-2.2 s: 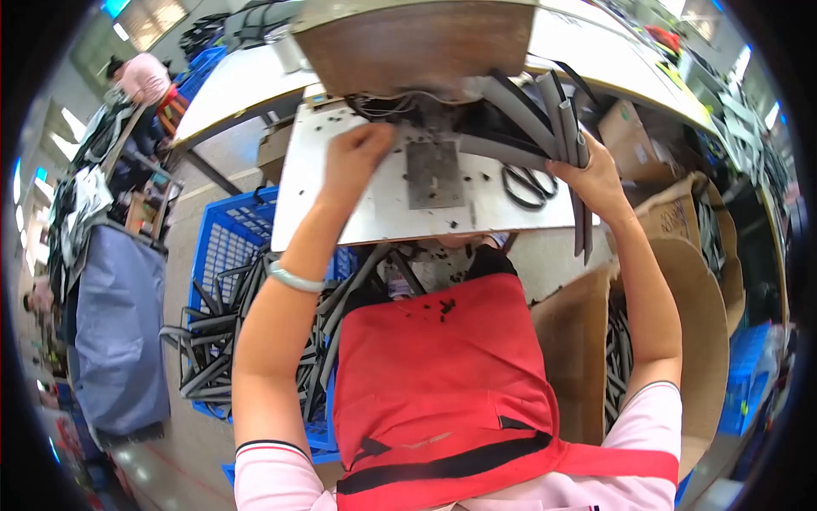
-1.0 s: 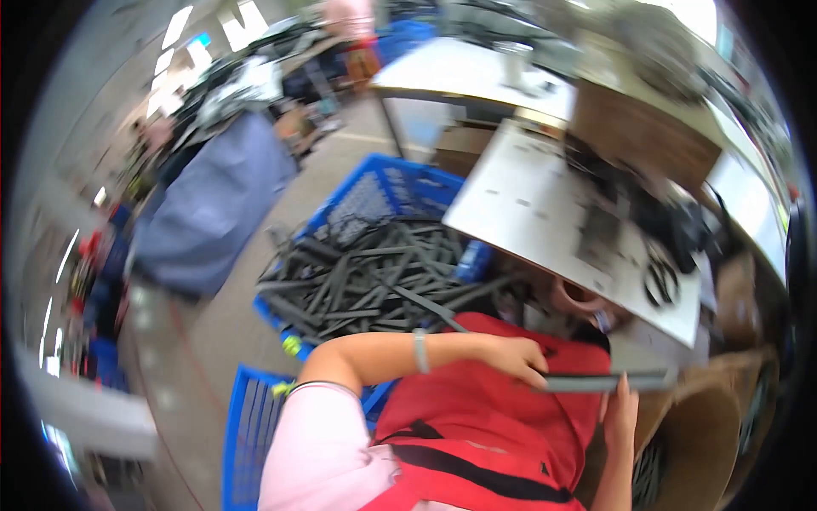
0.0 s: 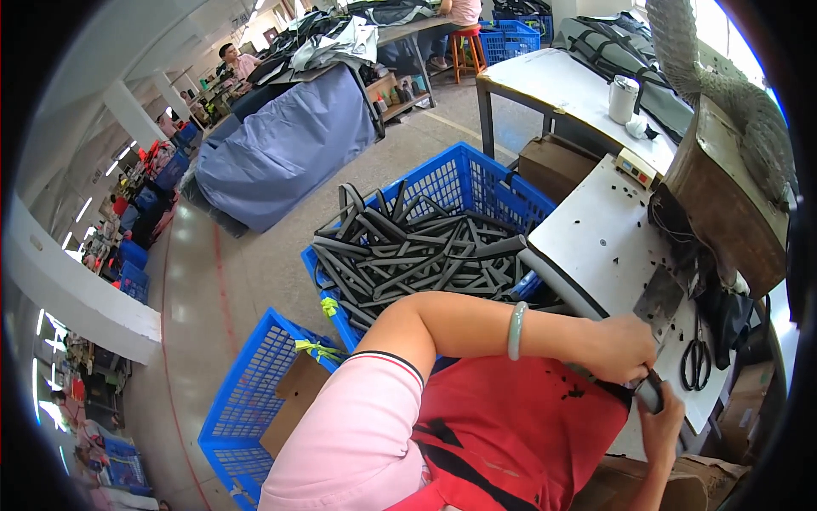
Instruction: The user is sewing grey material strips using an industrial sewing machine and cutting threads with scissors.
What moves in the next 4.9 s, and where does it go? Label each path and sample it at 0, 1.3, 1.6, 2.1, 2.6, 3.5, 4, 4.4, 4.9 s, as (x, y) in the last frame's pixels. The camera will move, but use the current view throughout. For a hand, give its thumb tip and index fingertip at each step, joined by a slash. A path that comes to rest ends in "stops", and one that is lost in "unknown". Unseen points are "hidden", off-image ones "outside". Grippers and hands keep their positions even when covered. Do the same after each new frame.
long chain of grey strips: (581, 303) (678, 293) (572, 333) (599, 341) (661, 305) (662, 288) (642, 381) (572, 378) (614, 356)
bundle of cut grey strips: hidden hidden (636, 381) (667, 405) (705, 369) (711, 349) (623, 400) (654, 401) (662, 400)
left hand: (639, 376)/(635, 371) (676, 284)/(669, 281) (647, 339)/(641, 333) (620, 339)/(605, 355) (664, 297)/(657, 294) (669, 279)/(664, 281) (661, 369)/(657, 363) (578, 367)/(558, 378) (627, 349)/(613, 354)
right hand: (642, 400)/(655, 390) (687, 322)/(696, 307) (589, 382)/(589, 374) (637, 390)/(656, 371) (678, 350)/(694, 339) (691, 336)/(706, 319) (577, 370)/(580, 362) (644, 405)/(655, 388) (640, 394)/(656, 376)

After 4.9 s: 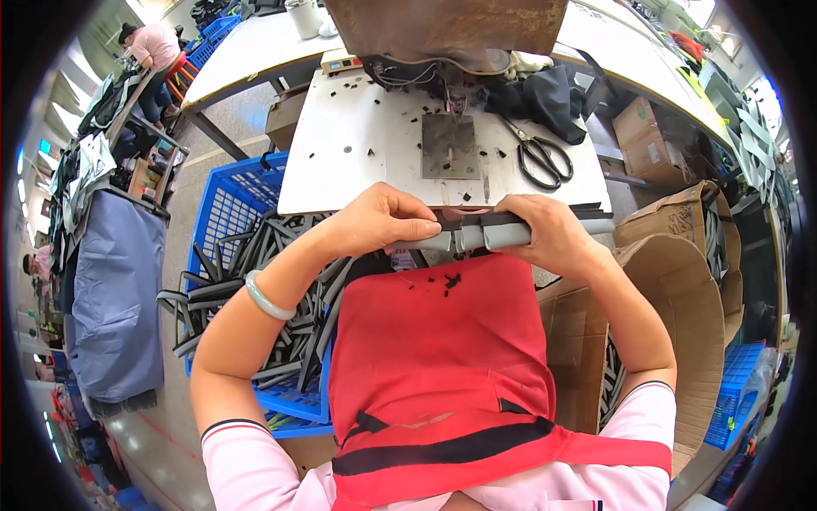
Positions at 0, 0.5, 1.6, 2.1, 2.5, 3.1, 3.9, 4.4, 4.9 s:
long chain of grey strips: (431, 240) (447, 152) (416, 246) (447, 159) (454, 138) (500, 222) (459, 159) (461, 136) (460, 137)
bundle of cut grey strips: (530, 230) (542, 154) (530, 232) (560, 153) (557, 137) (488, 253) (557, 156) (557, 137) (557, 137)
left hand: (435, 224)/(430, 238) (446, 143)/(440, 144) (424, 230)/(415, 258) (443, 152)/(438, 149) (446, 128)/(441, 131) (518, 196)/(506, 200) (448, 153)/(443, 150) (449, 128)/(445, 132) (450, 130)/(446, 132)
right hand: (498, 245)/(501, 215) (504, 170)/(517, 137) (499, 239)/(496, 219) (543, 181)/(552, 125) (540, 164)/(549, 112) (434, 280)/(431, 268) (544, 172)/(544, 152) (540, 154)/(543, 136) (540, 153)/(540, 134)

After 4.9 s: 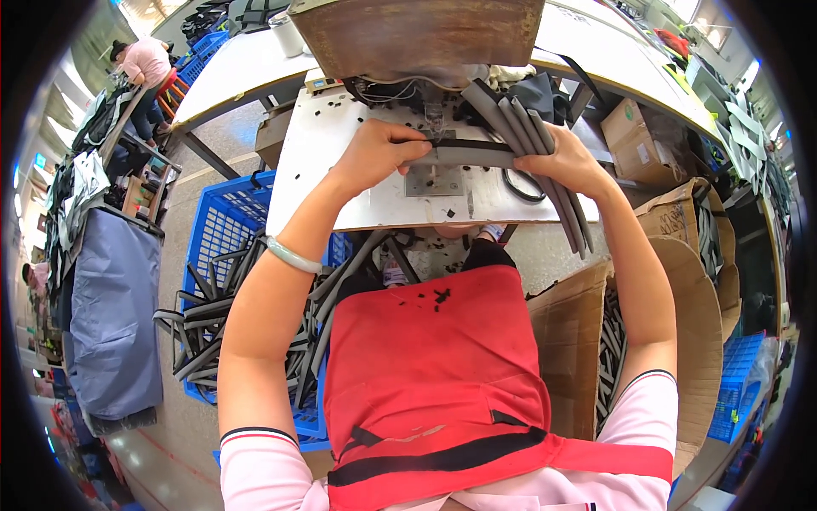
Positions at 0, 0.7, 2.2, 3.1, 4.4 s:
long chain of grey strips: (440, 153) (438, 144) (435, 336) (414, 346) (354, 228)
left hand: (429, 147)/(426, 149) (424, 137)/(424, 139) (428, 323)/(430, 316) (421, 340)/(424, 338) (406, 159)/(401, 162)
right hand: (521, 164)/(522, 145) (521, 156)/(526, 140) (457, 353)/(458, 338) (464, 351)/(452, 330) (460, 213)/(458, 200)

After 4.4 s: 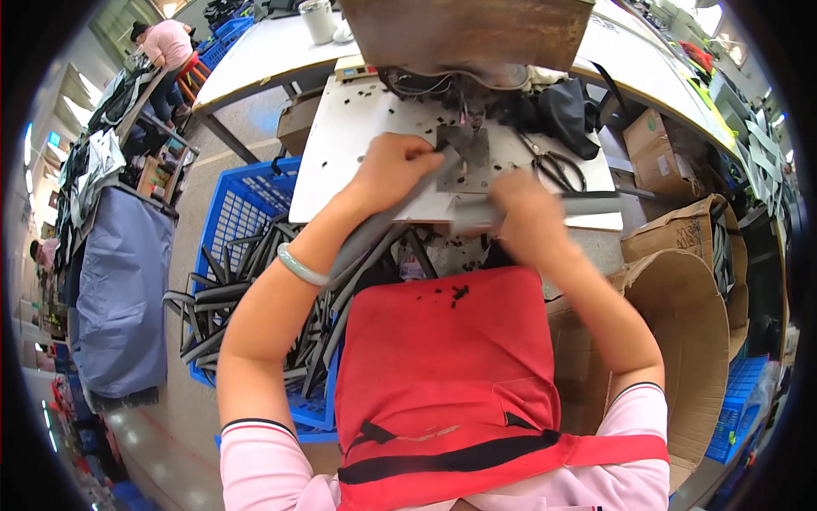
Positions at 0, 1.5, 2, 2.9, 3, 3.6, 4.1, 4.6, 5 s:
long chain of grey strips: (383, 220) (452, 155) (322, 165) (453, 242) (467, 204) (476, 160) (471, 143) (400, 162) (408, 265)
bundle of cut grey strips: (536, 208) (574, 164) (530, 206) (544, 232) (564, 193) (563, 162) (559, 144) (571, 146) (499, 253)
left hand: (441, 154)/(434, 157) (438, 148)/(433, 150) (329, 146)/(333, 146) (447, 228)/(444, 239) (453, 196)/(448, 207) (465, 154)/(457, 158) (462, 136)/(460, 142) (436, 128)/(435, 133) (486, 217)/(482, 221)
right hand: (491, 213)/(491, 200) (539, 174)/(543, 135) (485, 195)/(491, 173) (533, 260)/(535, 222) (545, 222)/(550, 175) (545, 185)/(554, 142) (542, 169)/(551, 129) (559, 173)/(567, 148) (455, 272)/(448, 260)

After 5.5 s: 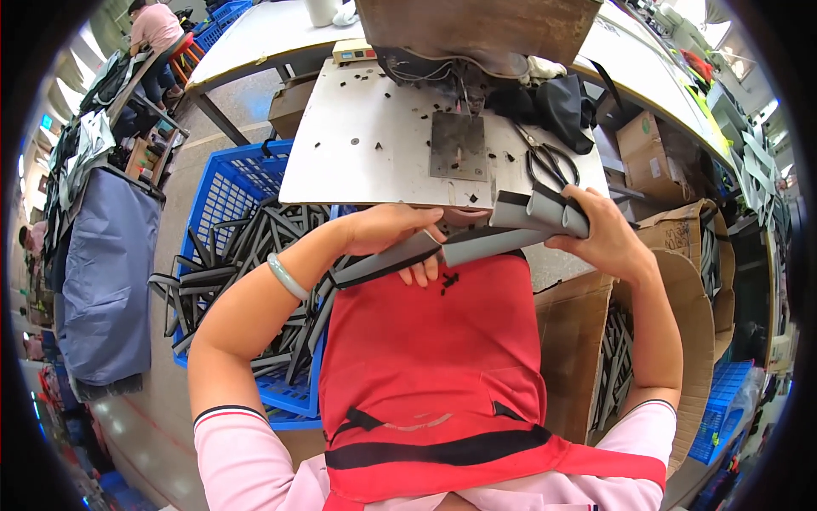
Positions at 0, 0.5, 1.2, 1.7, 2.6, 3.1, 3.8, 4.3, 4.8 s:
long chain of grey strips: (421, 252) (465, 168) (476, 125) (383, 156) (389, 329) (381, 289) (341, 317) (339, 190) (454, 143)
bundle of cut grey strips: (559, 215) (580, 165) (583, 134) (663, 229) hidden hidden hidden hidden hidden
left hand: (441, 217)/(441, 258) (452, 158)/(444, 155) (461, 120)/(455, 123) (383, 151)/(378, 152) (509, 356)/(509, 349) (450, 324)/(443, 328) (483, 329)/(488, 323) (466, 194)/(461, 182) (458, 135)/(453, 133)
right hand: (552, 247)/(560, 201) (563, 190)/(580, 141) (562, 160)/(578, 121) (650, 254)/(677, 229) (415, 352)/(405, 326) (526, 302)/(519, 295) (478, 360)/(481, 287) (513, 212)/(517, 187) (504, 161)/(509, 138)

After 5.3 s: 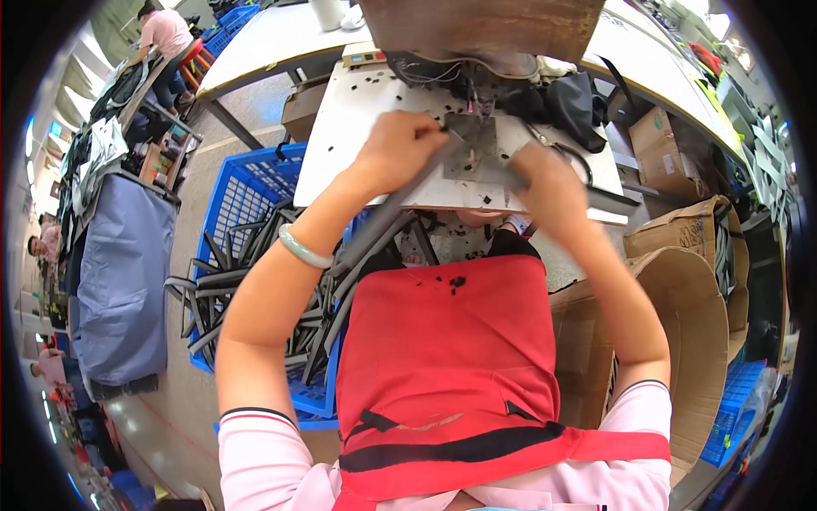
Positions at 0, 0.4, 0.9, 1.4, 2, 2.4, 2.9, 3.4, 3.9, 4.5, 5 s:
long chain of grey strips: (389, 211) (376, 273) (467, 179) (472, 139) (364, 285) (434, 273) (440, 242) (477, 148) (474, 126) (515, 223) (460, 238)
bundle of cut grey strips: (568, 192) (507, 245) (579, 174) (580, 154) (500, 305) (493, 256) (561, 202) (575, 149) (567, 128) (496, 268) (546, 213)
left hand: (446, 132)/(438, 133) (463, 208)/(453, 222) (458, 170)/(456, 176) (468, 134)/(463, 134) (533, 240)/(534, 237) (455, 252)/(448, 257) (441, 229)/(444, 243) (463, 141)/(457, 142) (462, 118)/(456, 120) (533, 197)/(521, 194) (450, 226)/(449, 235)
right hand: (514, 187)/(516, 171) (474, 255)/(470, 239) (545, 188)/(546, 157) (545, 155)/(547, 127) (494, 308)/(473, 296) (515, 268)/(505, 247) (564, 223)/(565, 186) (568, 169)/(573, 135) (562, 151)/(567, 111) (456, 275)/(454, 266) (550, 242)/(557, 205)

